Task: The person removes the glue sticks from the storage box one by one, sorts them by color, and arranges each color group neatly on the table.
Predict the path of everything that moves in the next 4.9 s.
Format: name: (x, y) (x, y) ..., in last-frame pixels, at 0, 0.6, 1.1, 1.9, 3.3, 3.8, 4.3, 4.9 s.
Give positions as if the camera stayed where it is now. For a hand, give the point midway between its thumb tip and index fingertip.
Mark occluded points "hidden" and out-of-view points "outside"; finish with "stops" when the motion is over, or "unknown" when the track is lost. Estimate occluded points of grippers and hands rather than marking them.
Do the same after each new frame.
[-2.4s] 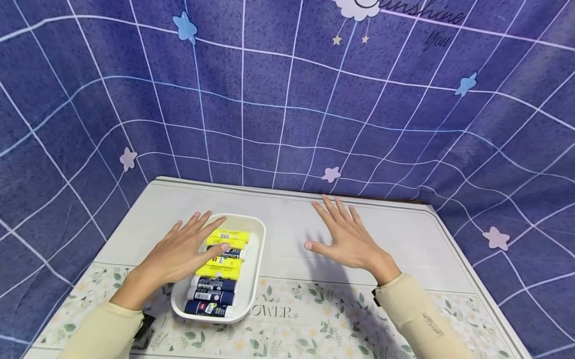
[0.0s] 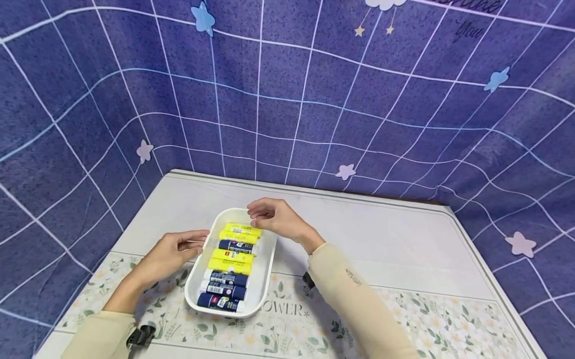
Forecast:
yellow glue stick: (243, 229) (243, 229) (243, 229) (240, 231) (280, 195) (303, 209) (303, 215) (303, 215)
right hand: (243, 216) (237, 224) (236, 224) (233, 228) (274, 191) (297, 205) (298, 211) (299, 210)

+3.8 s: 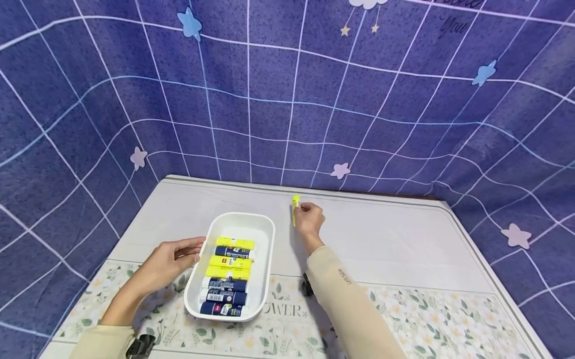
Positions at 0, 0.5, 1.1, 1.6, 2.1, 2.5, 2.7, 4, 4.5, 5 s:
right hand: (292, 206) (293, 212) (295, 211) (280, 184) (255, 196) (240, 213) (235, 221) (223, 242) stops

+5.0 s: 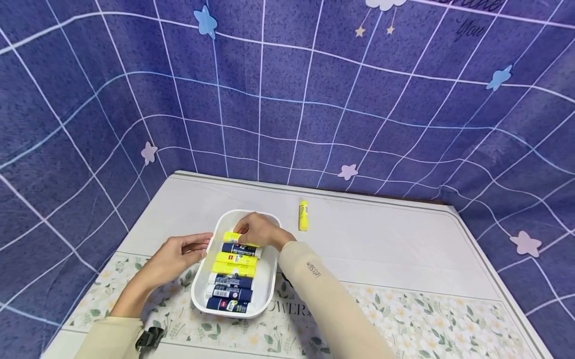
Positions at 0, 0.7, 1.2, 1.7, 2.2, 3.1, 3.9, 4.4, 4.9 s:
yellow glue stick: (238, 237) (255, 212) (279, 199) (304, 197) (321, 207) (323, 217) stops
right hand: (230, 239) (243, 208) (270, 192) (295, 193) (313, 201) (318, 213) (318, 191) (284, 186) (262, 200)

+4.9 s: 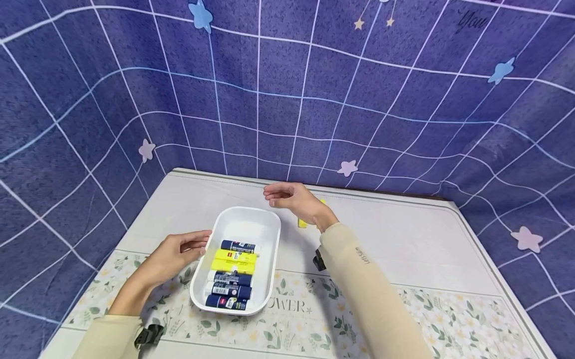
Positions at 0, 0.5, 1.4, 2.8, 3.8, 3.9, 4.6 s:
navy blue glue stick: (239, 246) (239, 246) (239, 246) (235, 246) (238, 237) (238, 235) (249, 217)
right hand: (261, 197) (247, 211) (234, 233) (229, 248) (230, 235) (231, 233) (242, 216)

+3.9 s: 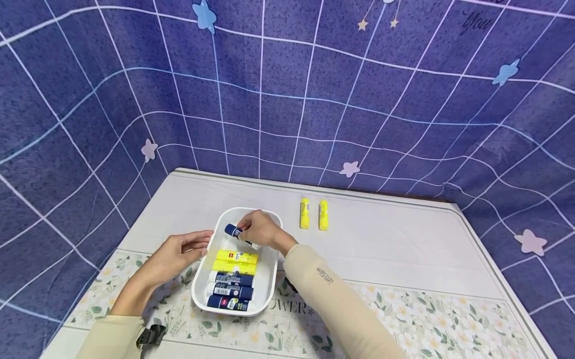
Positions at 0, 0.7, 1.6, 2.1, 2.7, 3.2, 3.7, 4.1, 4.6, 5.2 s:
navy blue glue stick: (240, 235) (251, 218) (286, 208) (295, 229) (298, 262) (298, 270) (304, 271) (309, 266) stops
right hand: (233, 234) (244, 217) (280, 202) (289, 223) (294, 255) (296, 261) (297, 261) (306, 249) (283, 211) (246, 213)

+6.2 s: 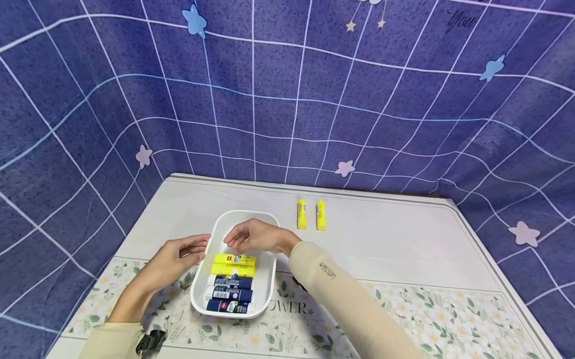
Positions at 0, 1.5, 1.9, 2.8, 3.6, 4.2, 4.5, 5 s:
yellow glue stick: (234, 259) (234, 259) (232, 253) (261, 207) (304, 196) (329, 201) (338, 207) (339, 214)
right hand: (225, 249) (224, 261) (223, 253) (252, 203) (297, 190) (323, 196) (331, 203) (335, 210)

